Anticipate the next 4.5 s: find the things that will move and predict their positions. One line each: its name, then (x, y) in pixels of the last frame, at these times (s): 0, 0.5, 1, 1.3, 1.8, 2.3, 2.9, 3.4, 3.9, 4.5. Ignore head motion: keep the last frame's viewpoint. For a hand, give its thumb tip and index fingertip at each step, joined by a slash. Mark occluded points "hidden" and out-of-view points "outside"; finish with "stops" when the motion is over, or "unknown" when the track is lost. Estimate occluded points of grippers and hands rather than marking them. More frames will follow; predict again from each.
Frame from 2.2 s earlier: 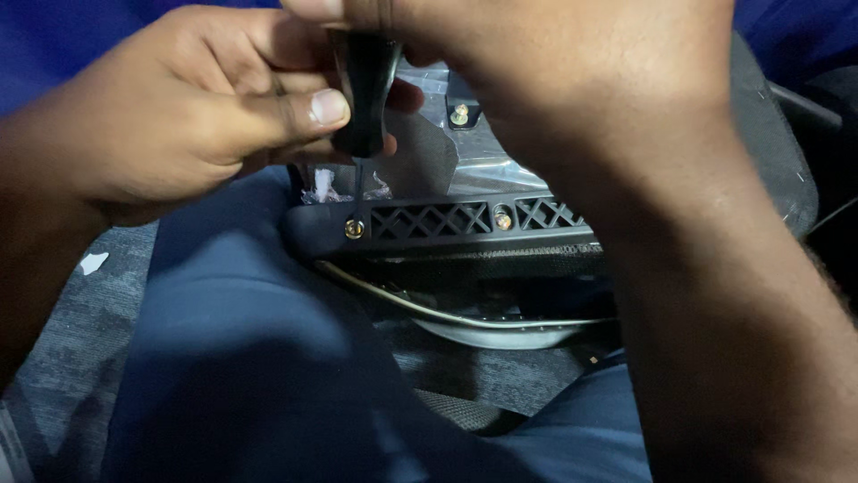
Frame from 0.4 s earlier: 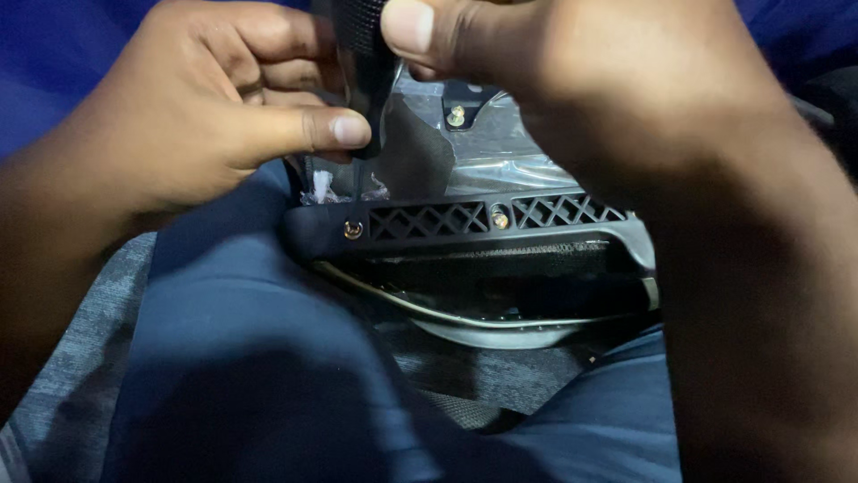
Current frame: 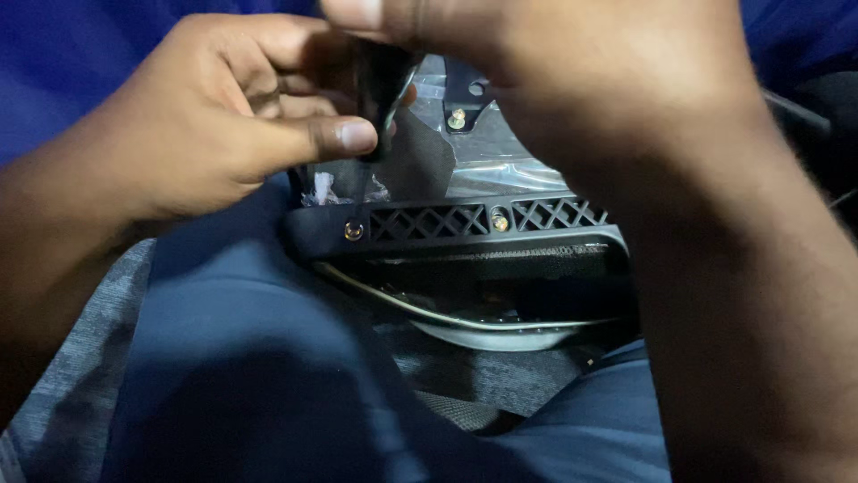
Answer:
black-handled screwdriver: (379, 94) (385, 98) (491, 12) (730, 50) (734, 68) (723, 72) (716, 81) (734, 79) (740, 92) (754, 91)
left hand: (366, 133)/(396, 86) (365, 147)/(369, 116) (461, 119)/(472, 88) (689, 124)/(703, 107) (690, 121)/(723, 102) (684, 120)/(711, 103) (672, 129)/(700, 108) (700, 136)/(717, 89) (718, 161)/(718, 98) (692, 133)/(738, 126)
right hand: outside/(397, 12) (343, 10)/(373, 29) (533, 13)/outside outside (787, 24)/outside (779, 31)/outside (779, 36)/outside (790, 13)/outside (790, 6)/outside (809, 19)/outside

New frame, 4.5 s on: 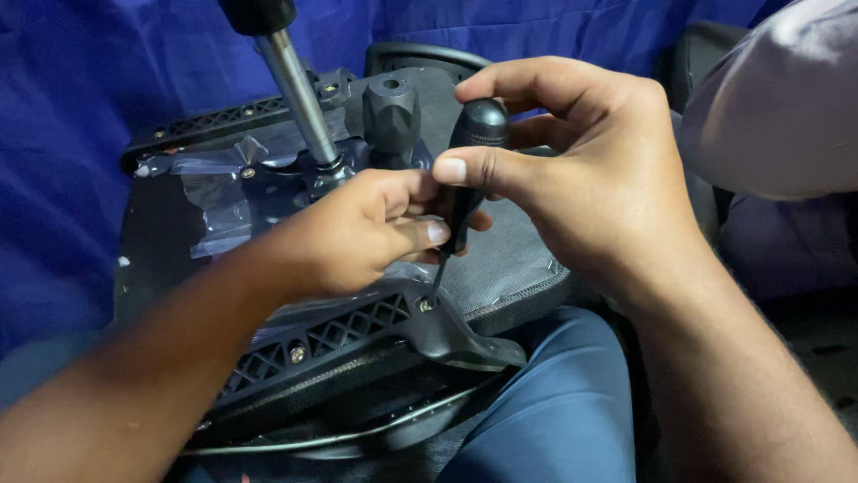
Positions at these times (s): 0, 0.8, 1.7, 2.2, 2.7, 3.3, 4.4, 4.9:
left hand: (447, 232)/(482, 212) (433, 230)/(475, 200) (461, 254)/(470, 220) (464, 240)/(487, 209) (472, 254)/(478, 221) (471, 258)/(464, 230) (478, 247)/(477, 216) (478, 247)/(473, 217)
right hand: (450, 161)/(466, 95) (422, 170)/(455, 111) (432, 164)/(438, 96) (459, 162)/(456, 106) (473, 173)/(475, 124) (461, 171)/(474, 110) (460, 178)/(451, 99) (460, 178)/(448, 105)

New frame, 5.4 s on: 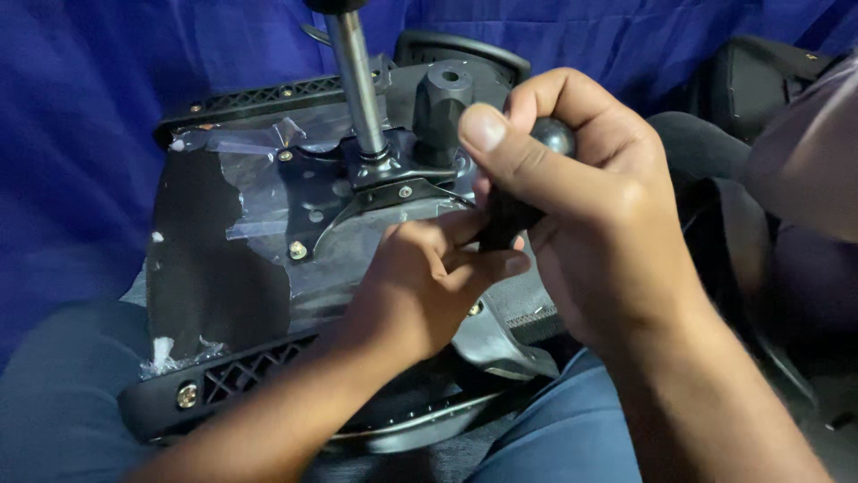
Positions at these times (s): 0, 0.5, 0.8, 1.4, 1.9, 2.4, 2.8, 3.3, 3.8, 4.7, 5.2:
black-handled screwdriver: (512, 215) (510, 206) (517, 207) (515, 218) (519, 221) (514, 226) (534, 225) (506, 238) (337, 312) (483, 103) (478, 109)
left hand: (514, 267)/(502, 246) (525, 256)/(512, 238) (510, 259)/(516, 239) (515, 265)/(526, 234) (512, 256)/(527, 231) (510, 273)/(528, 245) (523, 269)/(535, 225) (488, 291)/(488, 234) (339, 358)/(336, 294) (477, 139)/(489, 103) (476, 148)/(480, 110)
right hand: (503, 126)/(514, 134) (490, 133)/(555, 109) (524, 160)/(531, 105) (536, 191)/(550, 117) (540, 189)/(576, 98) (510, 203)/(521, 123) (576, 204)/(541, 125) (538, 248)/(561, 149) (376, 311)/(390, 208) (495, 64)/(499, 4) (491, 71)/(483, 11)

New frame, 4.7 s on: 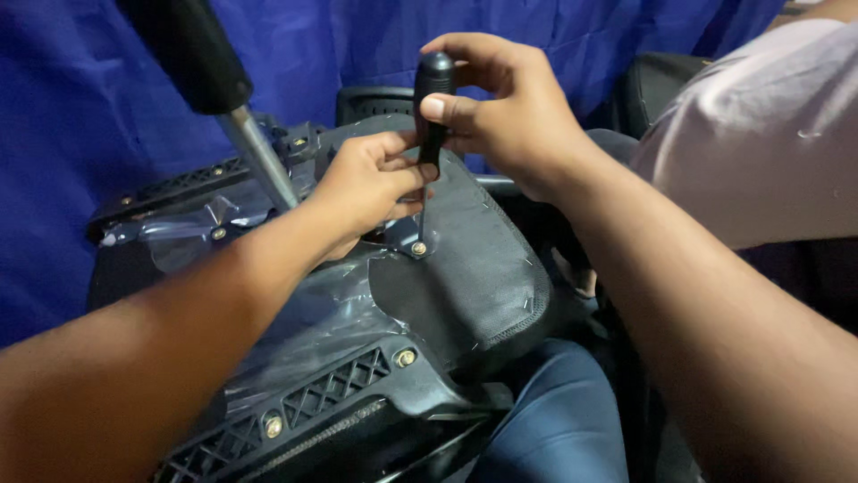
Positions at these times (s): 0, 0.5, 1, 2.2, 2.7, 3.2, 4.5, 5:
black-handled screwdriver: (430, 141) (426, 147) (420, 149) (427, 185) (434, 182) (440, 181) (435, 140) (428, 150)
left hand: (432, 173)/(439, 140) (432, 181)/(432, 148) (429, 162)/(429, 159) (442, 171)/(438, 164) (437, 170)/(424, 175) (452, 176)/(433, 178) (439, 167)/(436, 150) (456, 169)/(446, 153)
right hand: (430, 108)/(426, 58) (429, 114)/(413, 65) (399, 120)/(390, 84) unknown

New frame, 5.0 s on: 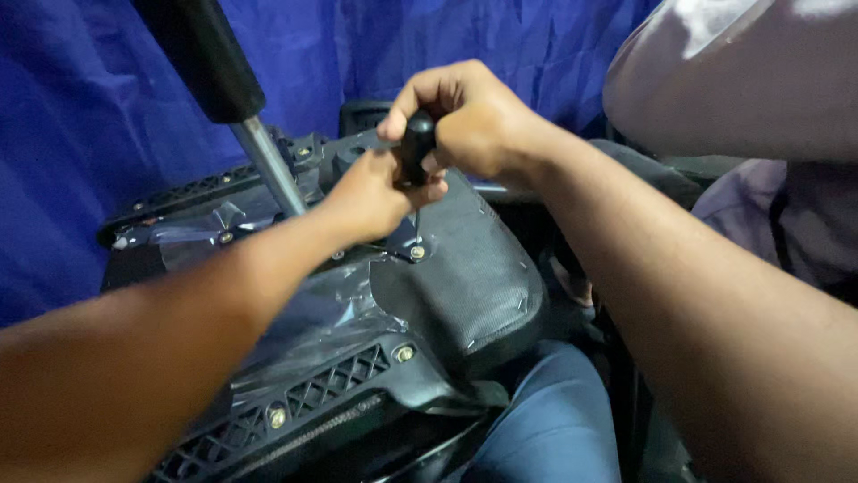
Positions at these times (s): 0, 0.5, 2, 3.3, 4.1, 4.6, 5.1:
left hand: (445, 190)/(436, 176) (432, 186)/(422, 166) (444, 202)/(434, 197) (456, 196)/(447, 185) (447, 199)/(422, 188) (434, 192)/(439, 178) (436, 219)/(423, 191)
right hand: (426, 162)/(386, 133) (399, 136)/(394, 106) (395, 97)/(427, 113) (419, 162)/(420, 119) (410, 124)/(428, 92) (418, 126)/(413, 104) (424, 163)/(406, 114)

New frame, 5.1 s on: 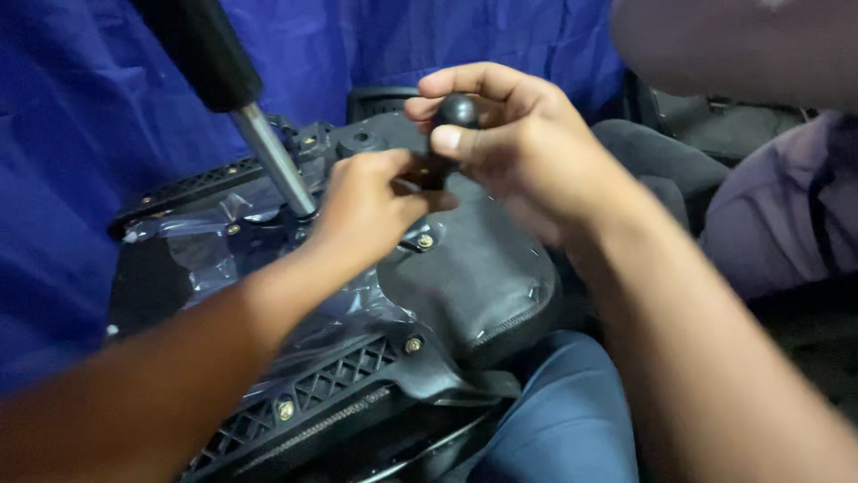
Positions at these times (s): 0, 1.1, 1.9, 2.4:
black-handled screwdriver: (437, 166) (105, 386) (39, 425) (43, 396)
left hand: (452, 199)/(440, 169) (132, 481)/(158, 430) (125, 456)/(152, 417) (123, 425)/(152, 386)
right hand: (444, 137)/(427, 85) (28, 399)/(1, 297) outside outside

